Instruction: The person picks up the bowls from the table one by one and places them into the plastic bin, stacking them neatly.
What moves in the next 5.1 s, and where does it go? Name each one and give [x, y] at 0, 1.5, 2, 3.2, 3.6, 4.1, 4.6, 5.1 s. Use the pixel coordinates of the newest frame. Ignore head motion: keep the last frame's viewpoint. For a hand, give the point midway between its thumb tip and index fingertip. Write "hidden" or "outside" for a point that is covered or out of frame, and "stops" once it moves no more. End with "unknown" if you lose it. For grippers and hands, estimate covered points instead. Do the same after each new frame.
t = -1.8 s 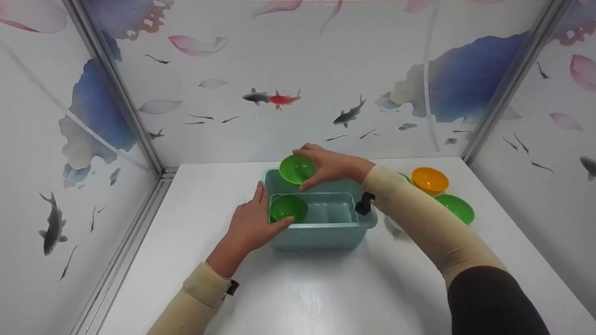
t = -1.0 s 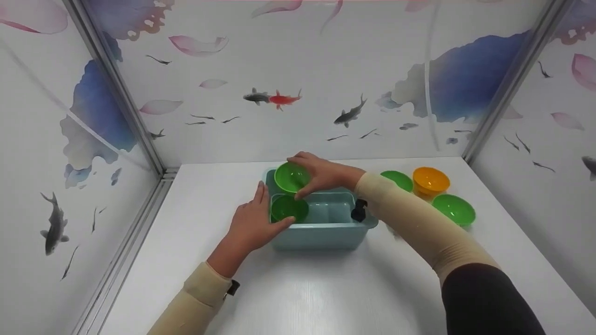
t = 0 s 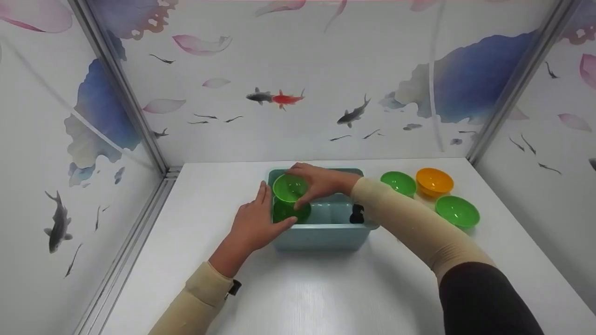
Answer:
green plastic bowl: [290, 188] [287, 204] [288, 207] stops
right hand: [292, 191] [290, 205] [292, 210] [300, 195] [314, 176] [359, 179] [416, 185] [441, 193]

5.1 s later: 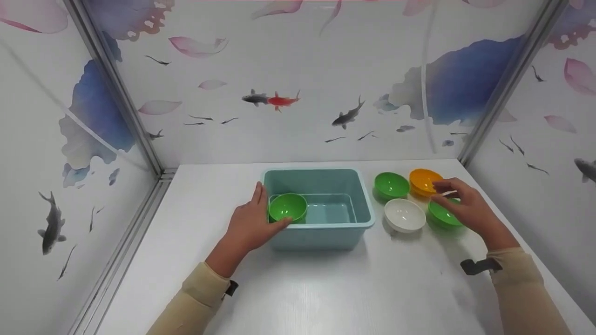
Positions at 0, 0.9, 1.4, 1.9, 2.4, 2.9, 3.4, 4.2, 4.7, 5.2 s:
green plastic bowl: [444, 214] [444, 214] [444, 214] [446, 212] [446, 212] [446, 212] [445, 211] [445, 197] [432, 187] [413, 176]
right hand: [434, 193] [458, 200] [456, 206] [454, 209] [454, 211] [453, 210] [452, 210] [449, 197] [435, 186] [419, 175]

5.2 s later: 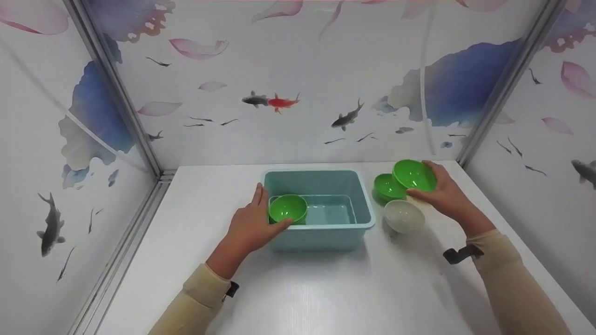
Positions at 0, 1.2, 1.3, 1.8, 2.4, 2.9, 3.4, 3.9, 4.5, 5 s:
green plastic bowl: [414, 176] [373, 173] [368, 172] [346, 174] [326, 173] [312, 171] [302, 170] [293, 175] [291, 185] [288, 194]
right hand: [418, 177] [376, 174] [371, 175] [351, 175] [331, 175] [317, 173] [306, 172] [299, 177] [296, 186] [294, 194]

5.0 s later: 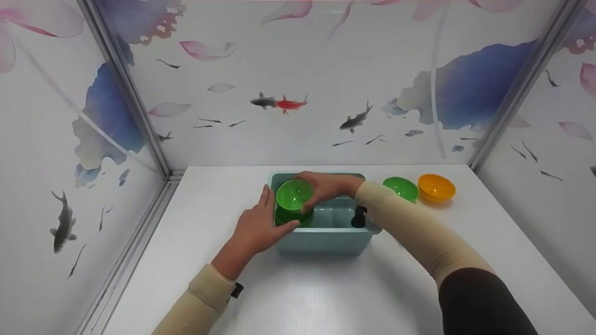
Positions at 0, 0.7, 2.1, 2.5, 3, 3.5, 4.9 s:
green plastic bowl: [294, 196] [292, 204] [292, 209] stops
right hand: [300, 197] [298, 203] [296, 210] [296, 211] [308, 206] [324, 182] [418, 205]

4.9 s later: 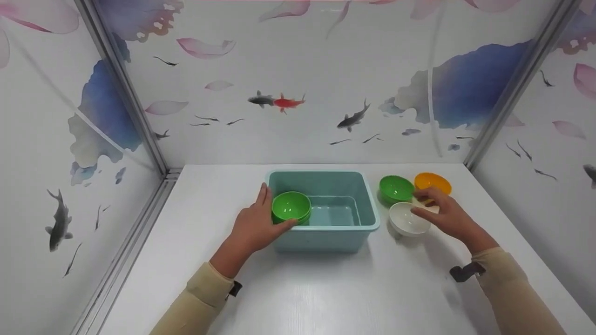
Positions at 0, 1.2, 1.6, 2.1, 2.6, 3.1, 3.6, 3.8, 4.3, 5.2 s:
white bowl: [409, 220] [409, 219] [409, 219] [409, 219] [409, 219] [408, 219] [409, 220] [409, 220] [411, 216] [412, 206]
right hand: [415, 203] [419, 218] [417, 218] [414, 218] [414, 218] [414, 218] [413, 219] [413, 219] [413, 215] [415, 207]

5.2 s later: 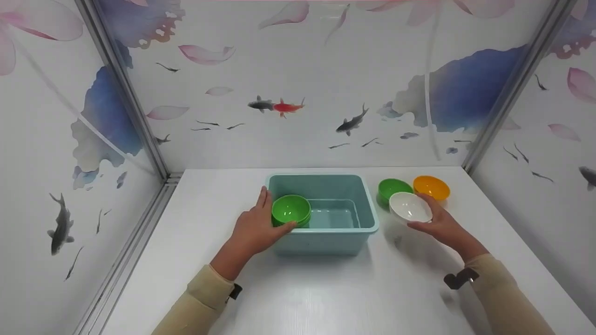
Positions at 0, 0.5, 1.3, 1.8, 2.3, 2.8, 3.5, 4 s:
white bowl: [411, 208] [405, 201] [389, 192] [378, 189] [363, 187] [346, 185] [328, 183] [316, 183]
right hand: [413, 209] [408, 202] [391, 195] [382, 190] [367, 189] [350, 187] [334, 185] [323, 184]

